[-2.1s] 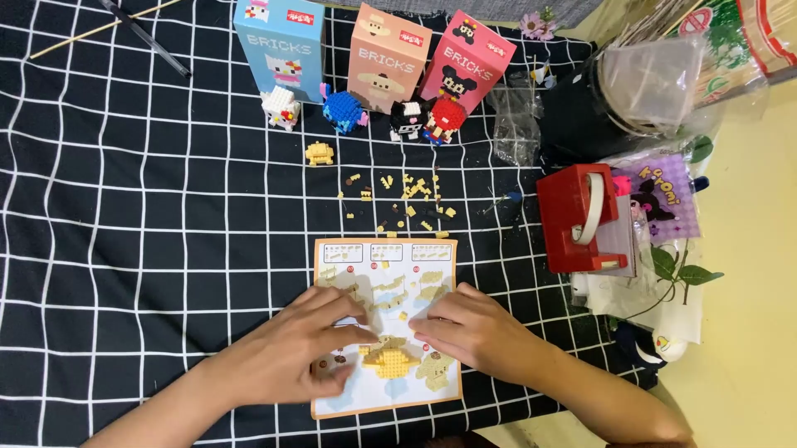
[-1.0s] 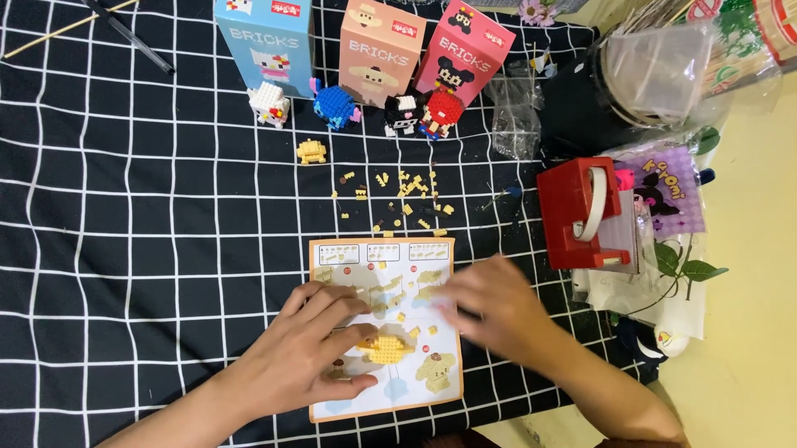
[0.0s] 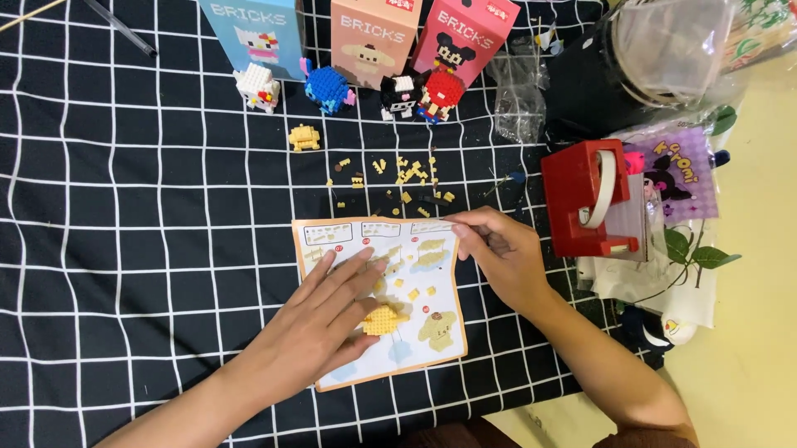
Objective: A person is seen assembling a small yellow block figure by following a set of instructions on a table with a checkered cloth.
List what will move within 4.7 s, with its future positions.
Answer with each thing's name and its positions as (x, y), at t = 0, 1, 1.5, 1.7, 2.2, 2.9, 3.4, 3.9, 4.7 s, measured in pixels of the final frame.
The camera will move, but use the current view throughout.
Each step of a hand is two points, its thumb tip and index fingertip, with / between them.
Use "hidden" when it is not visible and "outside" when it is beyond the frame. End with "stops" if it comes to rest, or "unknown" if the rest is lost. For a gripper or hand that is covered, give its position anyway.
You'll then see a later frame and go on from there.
yellow block figure head: (381, 321) (382, 321) (382, 322) (382, 322) (379, 321) (375, 321) (372, 325) (370, 327) (384, 337)
tiny yellow brick: (413, 294) (413, 294) (413, 294) (413, 294) (413, 294) (408, 295) (379, 311) (373, 315) hidden
left hand: (376, 338)/(378, 309) (377, 338)/(379, 306) (378, 344)/(379, 306) (378, 341)/(381, 305) (378, 345)/(376, 310) (375, 352)/(366, 309) (376, 343)/(371, 317) (376, 342)/(369, 319) (367, 342)/(382, 329)
right hand: (461, 235)/(451, 222) (466, 228)/(452, 214) (466, 229)/(451, 213) (465, 228)/(451, 212) (458, 232)/(451, 210) (419, 306)/(414, 297) (383, 320)/(383, 316) (379, 322)/(380, 322) (389, 345)/(388, 340)

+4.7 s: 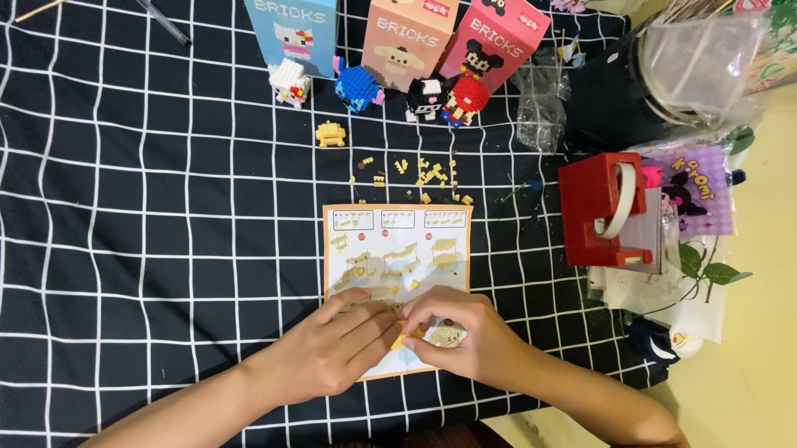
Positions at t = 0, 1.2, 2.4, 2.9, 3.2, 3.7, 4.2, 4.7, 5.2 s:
yellow block figure head: (402, 335) (398, 336) (390, 325) (392, 327) (394, 331) (393, 337) (386, 331) stops
left hand: (384, 339)/(399, 326) (385, 340)/(399, 329) (391, 347)/(385, 313) (393, 347)/(395, 313) (391, 351)/(394, 316) (387, 356)/(392, 321) (387, 350)/(388, 316) (382, 346)/(388, 314) (388, 347)/(390, 313)
right hand: (405, 343)/(405, 338) (405, 342)/(404, 337) (438, 311)/(424, 283) (432, 307)/(412, 292) (436, 275)/(430, 237) (460, 198)/(454, 184) (452, 179)/(449, 182) (463, 279)/(450, 275) (447, 313)/(452, 300)

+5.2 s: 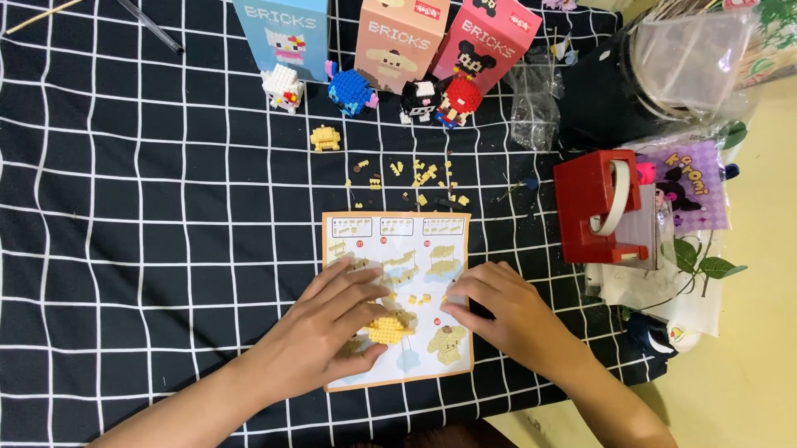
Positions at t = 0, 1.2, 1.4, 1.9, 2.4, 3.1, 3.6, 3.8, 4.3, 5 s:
yellow block figure head: (387, 330) (383, 332) (383, 331) (384, 333) (386, 337) (402, 355) (403, 357) (403, 358) (401, 357) (393, 352)
left hand: (388, 349)/(389, 315) (392, 358)/(379, 320) (392, 357)/(379, 321) (392, 355)/(378, 322) (388, 347)/(388, 328) (392, 370)/(394, 353) (391, 372)/(393, 354) (392, 372)/(395, 352) (391, 372)/(392, 353) (395, 367)/(396, 341)
right hand: (446, 313)/(451, 301) (399, 331)/(402, 330) (399, 330)/(405, 334) (397, 331)/(408, 339) (400, 342)/(409, 346) (409, 366)/(402, 339) (408, 364)/(403, 346) (408, 364)/(403, 347) (407, 363)/(404, 349) (404, 355)/(400, 343)

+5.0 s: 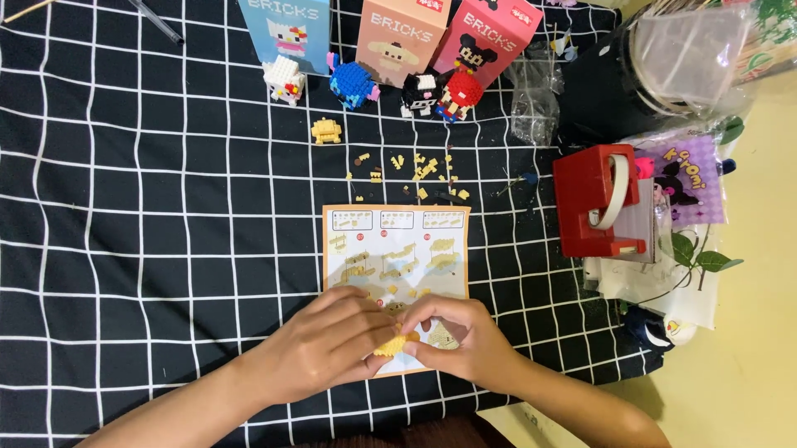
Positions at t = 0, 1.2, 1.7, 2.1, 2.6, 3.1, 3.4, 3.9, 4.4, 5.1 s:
yellow block figure head: (394, 343) (394, 345) (395, 351) (394, 354) (388, 329) (385, 362) (387, 363) (386, 361) (388, 361) (391, 352)
left hand: (395, 359)/(396, 332) (395, 365)/(401, 330) (393, 367)/(412, 331) (390, 371)/(411, 339) (387, 350)/(398, 313) (392, 393)/(392, 354) (393, 393)/(393, 355) (394, 392)/(393, 353) (395, 391)/(395, 352) (392, 381)/(394, 341)
right hand: (404, 347)/(400, 335) (409, 340)/(403, 329) (411, 353)/(415, 334) (407, 355)/(413, 336) (406, 341)/(407, 320) (406, 368)/(399, 350) (407, 366)/(401, 350) (406, 362)/(400, 349) (406, 362)/(402, 348) (415, 345)/(405, 326)

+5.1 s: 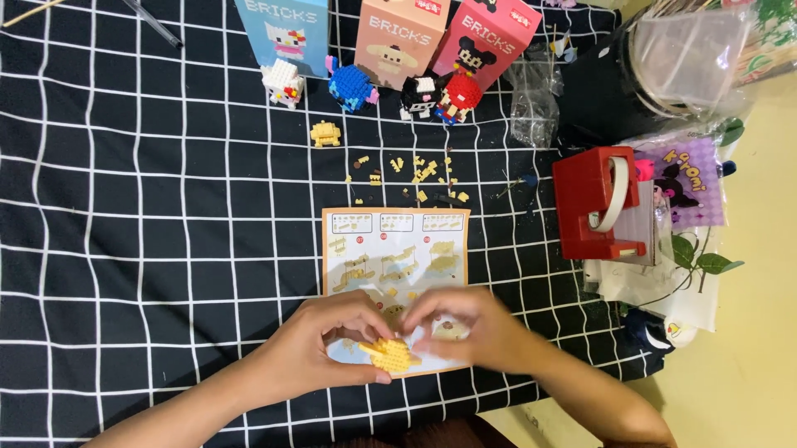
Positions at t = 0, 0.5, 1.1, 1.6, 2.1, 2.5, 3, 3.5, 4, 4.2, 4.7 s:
yellow block figure head: (390, 355) (389, 357) (364, 314) (358, 308) (355, 301) (360, 294) (352, 297) stops
left hand: (391, 384)/(393, 344) (390, 382)/(389, 351) (365, 337)/(372, 297) (356, 323)/(359, 286) (350, 313)/(357, 282) (349, 304)/(359, 275) (346, 302)/(358, 272) (349, 308)/(358, 281) (343, 310)/(351, 281) stops
right hand: (414, 347)/(404, 329) (432, 169)/(423, 166) (408, 195)/(411, 195) (389, 307)/(363, 307) (373, 300)/(357, 265) (381, 297)/(364, 291) (379, 306)/(353, 293) (376, 300)/(360, 288) (372, 298)/(363, 247) (370, 299)/(362, 247) (365, 300)/(363, 253)

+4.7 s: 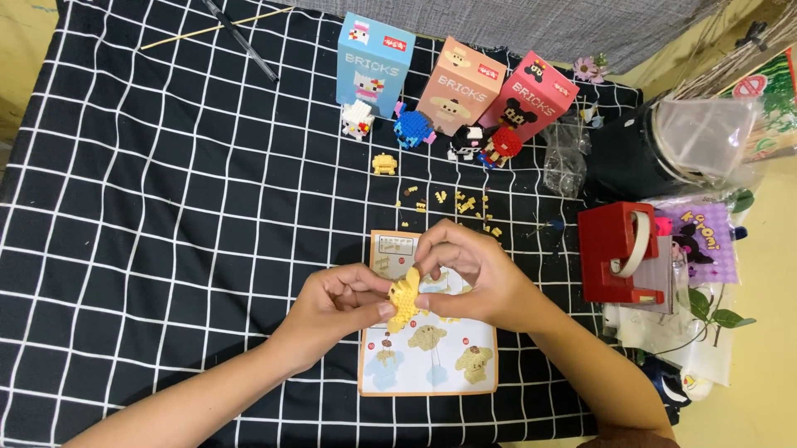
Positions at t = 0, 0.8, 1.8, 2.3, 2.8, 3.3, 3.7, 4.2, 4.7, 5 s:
yellow block figure head: (403, 299) (397, 287) (363, 240) (376, 251) (393, 275) (392, 271) (392, 271) (392, 273) (394, 280) (396, 286)
left hand: (392, 312)/(396, 295) (384, 296)/(386, 282) (352, 248)/(366, 228) (364, 262)/(376, 238) (387, 284)/(394, 256) (384, 281)/(389, 251) (386, 282)/(391, 252) (387, 289)/(394, 255) (390, 295)/(396, 260) (390, 294)/(401, 264)
right hand: (416, 305)/(418, 264) (416, 284)/(406, 242) (413, 298)/(416, 303) (399, 323)/(402, 326) (416, 274)/(405, 269) (416, 269)/(402, 262) (412, 268)/(403, 263) (410, 275)/(407, 251) (412, 281)/(408, 256) (415, 288)/(409, 262)

